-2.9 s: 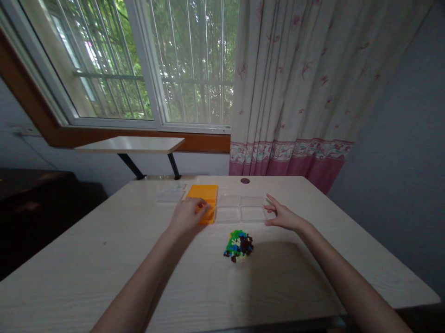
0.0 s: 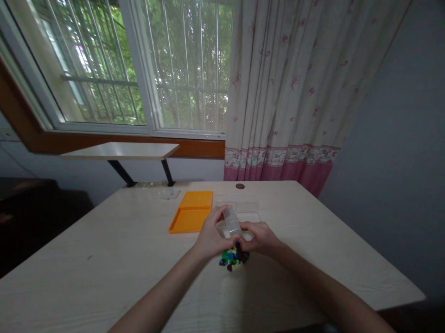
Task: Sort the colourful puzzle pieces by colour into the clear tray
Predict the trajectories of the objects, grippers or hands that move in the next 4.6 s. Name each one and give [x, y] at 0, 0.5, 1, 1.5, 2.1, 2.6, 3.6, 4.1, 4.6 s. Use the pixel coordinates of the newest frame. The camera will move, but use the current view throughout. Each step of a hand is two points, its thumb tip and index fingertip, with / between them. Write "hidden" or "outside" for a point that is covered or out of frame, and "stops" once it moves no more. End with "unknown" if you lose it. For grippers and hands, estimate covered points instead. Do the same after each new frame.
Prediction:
clear rectangular hinged box: [233, 227] [238, 220] [241, 227] [236, 214] [279, 211] [273, 214] stops
left hand: [236, 235]/[231, 208] [232, 235]/[229, 207] [225, 239]/[229, 213] [232, 231]/[222, 211] [214, 228]/[213, 222] [210, 228]/[210, 224] [187, 199]/[185, 200] [170, 200]/[167, 192] [168, 188]/[164, 191]
right hand: [241, 239]/[236, 229] [254, 214]/[250, 211] [264, 202]/[251, 209] [249, 233]/[246, 209] [292, 219]/[287, 206] [287, 225]/[280, 210] [286, 227]/[280, 210] [287, 224]/[280, 209] [293, 195]/[292, 191]

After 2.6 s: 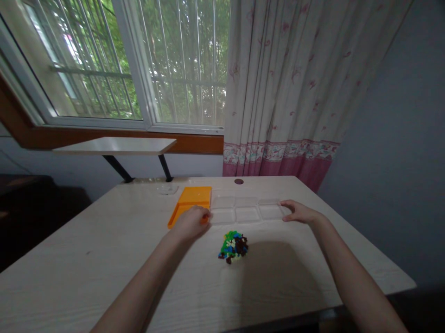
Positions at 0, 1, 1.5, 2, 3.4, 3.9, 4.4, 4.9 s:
small clear box with white label: [168, 190] [168, 190] [170, 189] [159, 187] [229, 231] [240, 235] [229, 216] [249, 213]
left hand: [208, 223]/[209, 219] [185, 195]/[183, 195] [168, 195]/[164, 187] [165, 183]/[162, 186] [231, 237]/[223, 223] [228, 251]/[230, 226] [226, 230]/[216, 215] [225, 229]/[221, 219]
right hand: [284, 219]/[278, 205] [284, 221]/[278, 205] [285, 218]/[278, 204] [291, 190]/[291, 186] [238, 240]/[230, 228] [250, 212]/[244, 218] [242, 235]/[239, 209] [260, 221]/[257, 192]

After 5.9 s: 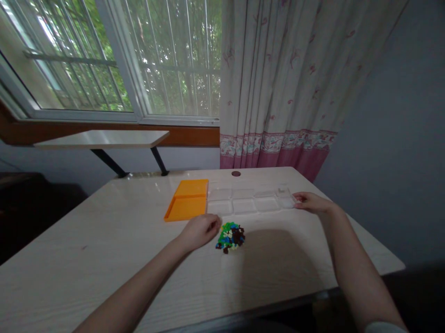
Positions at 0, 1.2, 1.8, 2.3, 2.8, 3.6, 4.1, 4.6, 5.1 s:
cream puzzle piece: hidden hidden hidden hidden hidden [231, 226] [228, 222] [213, 206] [215, 207]
left hand: [216, 228]/[219, 230] [218, 228]/[226, 224] [222, 234]/[228, 234] [222, 235]/[224, 237] [224, 235]/[226, 235] [230, 229]/[230, 226] [226, 225]/[226, 223] [211, 210]/[210, 208] [213, 211]/[212, 209]
right hand: [295, 207]/[290, 199] [245, 228]/[238, 225] [239, 233]/[234, 228] [234, 241]/[229, 237] [233, 237]/[234, 237] [233, 229]/[232, 226] [235, 228]/[232, 220] [242, 237]/[238, 232] [241, 236]/[237, 233]

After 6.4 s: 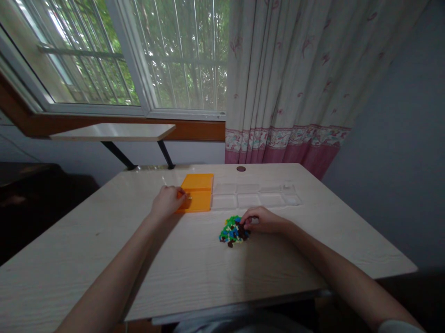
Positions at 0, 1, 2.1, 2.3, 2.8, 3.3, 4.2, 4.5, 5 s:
brown puzzle piece: hidden [242, 228] [236, 223] [238, 220] [248, 200] [247, 201] [247, 199] [246, 199] [236, 198]
left hand: [187, 194]/[184, 195] [227, 225]/[228, 227] [231, 227]/[231, 226] [232, 226]/[231, 223] [226, 221]/[225, 222] [226, 220]/[224, 222] [226, 223]/[223, 224] stops
right hand: [246, 228]/[241, 226] [247, 230]/[245, 228] [239, 227]/[237, 222] [241, 223]/[239, 219] [253, 204]/[251, 200] [252, 204]/[250, 202] [252, 203]/[250, 199] [250, 202]/[248, 198] [241, 200]/[238, 198]

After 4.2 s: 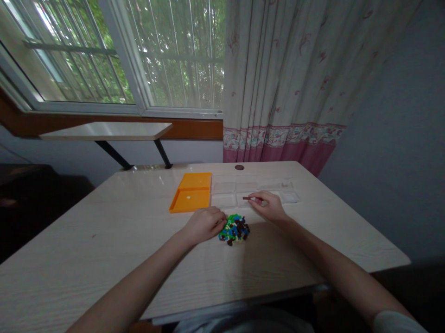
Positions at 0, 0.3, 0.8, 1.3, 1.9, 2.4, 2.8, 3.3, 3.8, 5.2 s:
brown puzzle piece: [246, 198] [244, 197] [234, 197] [227, 200] stops
green puzzle piece: hidden hidden hidden hidden hidden [236, 215] [236, 214] [247, 200] stops
left hand: [225, 221]/[222, 223] [225, 222]/[222, 223] [224, 223]/[221, 224] [223, 220]/[231, 215] [227, 221]/[230, 220] [235, 215]/[234, 216] [235, 213]/[234, 218] [230, 222]/[241, 217] [232, 220]/[237, 219] [233, 213]/[235, 215]
right hand: [251, 201]/[249, 198] [249, 200]/[247, 196] [239, 199]/[236, 197] [234, 198]/[231, 196] [246, 218]/[242, 219] [239, 217]/[238, 213] [238, 218]/[237, 215] [249, 203]/[247, 199] [252, 202]/[250, 198] [249, 203]/[247, 201]

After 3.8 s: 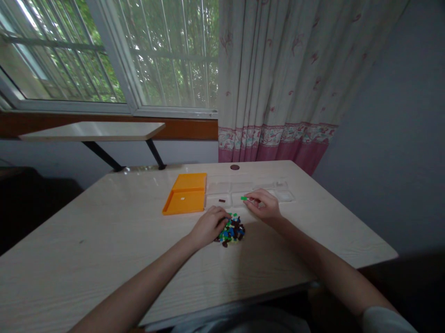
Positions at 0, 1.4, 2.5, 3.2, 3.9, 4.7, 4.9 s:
blue puzzle piece: hidden hidden [238, 208] [247, 201] [266, 194] [267, 197] [267, 197]
left hand: [227, 220]/[232, 219] [227, 214]/[230, 215] [219, 212]/[222, 213] [215, 222]/[214, 225] [215, 223]/[216, 226] [218, 220]/[220, 223] [224, 224]/[226, 226]
right hand: [247, 202]/[244, 198] [244, 203]/[242, 201] [240, 210]/[239, 208] [249, 204]/[247, 203] [268, 195]/[267, 194] [241, 217]/[239, 217] [236, 227]/[234, 225]

